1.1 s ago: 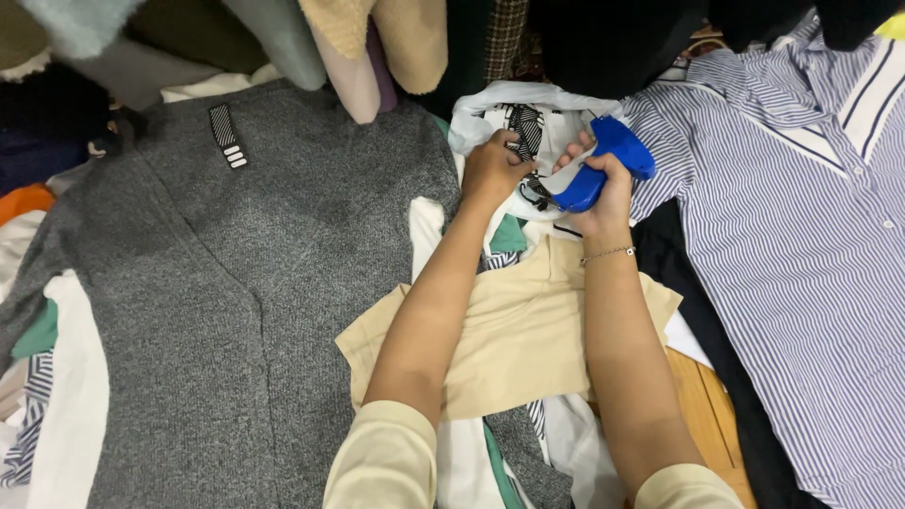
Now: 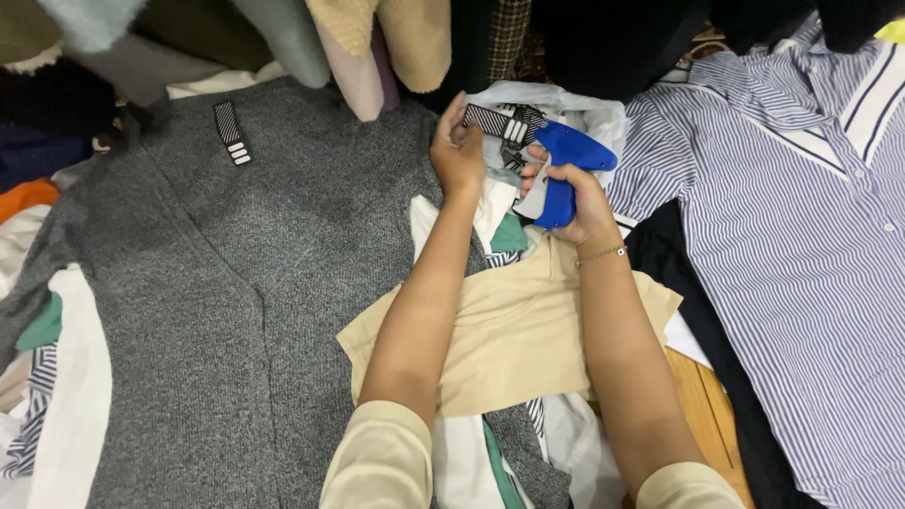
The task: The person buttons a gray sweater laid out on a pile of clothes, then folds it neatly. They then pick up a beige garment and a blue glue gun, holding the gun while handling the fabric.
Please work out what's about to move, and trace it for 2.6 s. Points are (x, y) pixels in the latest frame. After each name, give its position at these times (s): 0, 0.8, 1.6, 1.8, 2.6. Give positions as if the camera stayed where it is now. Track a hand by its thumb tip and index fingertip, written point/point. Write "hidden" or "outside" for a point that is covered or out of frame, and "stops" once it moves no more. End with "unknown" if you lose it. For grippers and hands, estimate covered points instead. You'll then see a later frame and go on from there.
black and white striped tag: (495, 124) (507, 145) (507, 156) (509, 158) (517, 159)
left hand: (474, 125)/(456, 92) (500, 116)/(490, 105) (510, 123)/(511, 111) (519, 127)/(516, 116) (528, 129)/(530, 127)
right hand: (546, 169)/(528, 152) (550, 168)/(522, 156) (546, 167)/(521, 155) (545, 167)/(520, 155) (560, 153)/(530, 156)

